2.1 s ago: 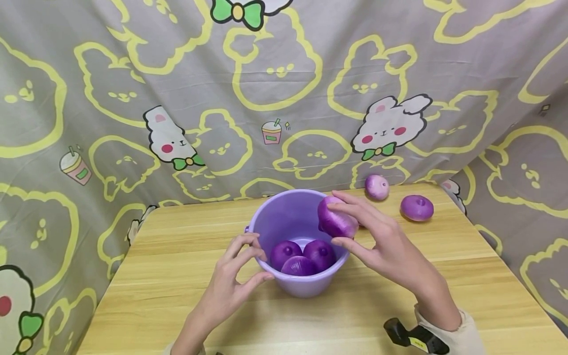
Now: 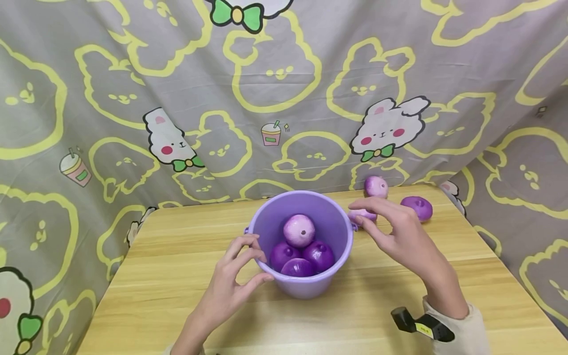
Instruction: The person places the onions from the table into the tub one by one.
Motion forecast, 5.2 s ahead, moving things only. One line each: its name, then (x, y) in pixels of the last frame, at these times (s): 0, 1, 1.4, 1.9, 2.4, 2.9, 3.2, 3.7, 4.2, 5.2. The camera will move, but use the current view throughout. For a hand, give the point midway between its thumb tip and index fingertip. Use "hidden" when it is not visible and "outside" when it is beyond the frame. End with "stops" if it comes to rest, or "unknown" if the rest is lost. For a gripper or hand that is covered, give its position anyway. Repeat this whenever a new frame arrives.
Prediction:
right hand: (355, 216) (365, 201) (363, 202) (359, 210) (357, 217) (355, 221) (356, 221) (357, 221) (358, 220) (361, 217)

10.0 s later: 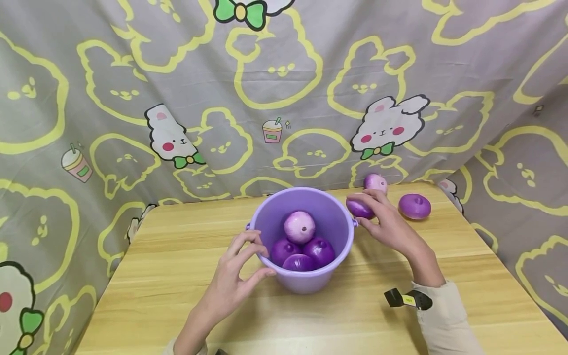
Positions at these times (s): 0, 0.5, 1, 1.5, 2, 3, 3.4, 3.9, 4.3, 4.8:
purple onion with pale end: (360, 206) (360, 204) (360, 202) (362, 200) (360, 200) (354, 204) (350, 205) (348, 206) (345, 209) (339, 212)
right hand: (356, 210) (355, 209) (355, 208) (355, 207) (353, 207) (345, 213) (342, 215) (339, 216) (336, 218) (329, 220)

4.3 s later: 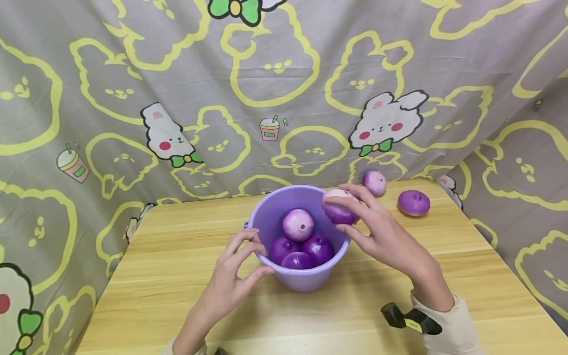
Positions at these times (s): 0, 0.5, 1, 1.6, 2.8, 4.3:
purple onion with pale end: (341, 207) (335, 210) (282, 235) stops
right hand: (334, 216) (327, 218) (327, 218) (337, 213) (375, 177) (409, 173)

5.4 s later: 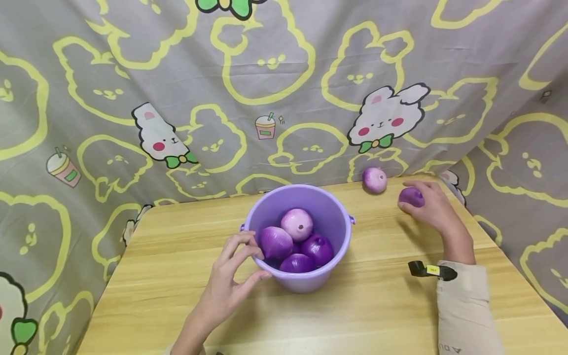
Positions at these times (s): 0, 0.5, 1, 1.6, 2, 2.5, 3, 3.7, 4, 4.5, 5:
flat purple onion: (412, 198) (412, 199) (412, 199) (413, 200) (414, 200) (416, 202) (417, 201) (418, 196) (418, 191) (421, 187) (423, 181)
right hand: (405, 194) (405, 198) (408, 198) (411, 198) (413, 200) (414, 198) (414, 197) (415, 192) (415, 186) (414, 183) (413, 181)

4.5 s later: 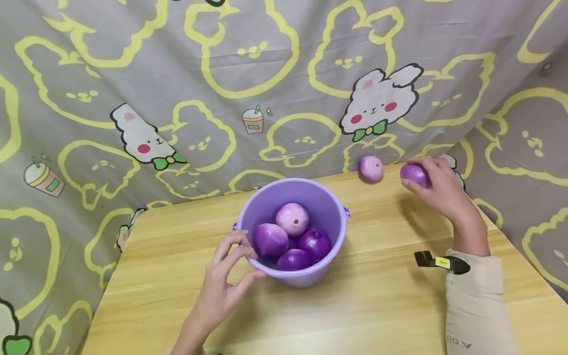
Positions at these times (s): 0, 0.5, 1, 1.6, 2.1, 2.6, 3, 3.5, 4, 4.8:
flat purple onion: (415, 177) (415, 172) (410, 170) (390, 172) (377, 175) (360, 181) (347, 188) (335, 195) (324, 202) (314, 212)
right hand: (410, 172) (408, 169) (400, 168) (381, 175) (367, 181) (351, 188) (337, 197) (324, 205) (313, 210) (304, 221)

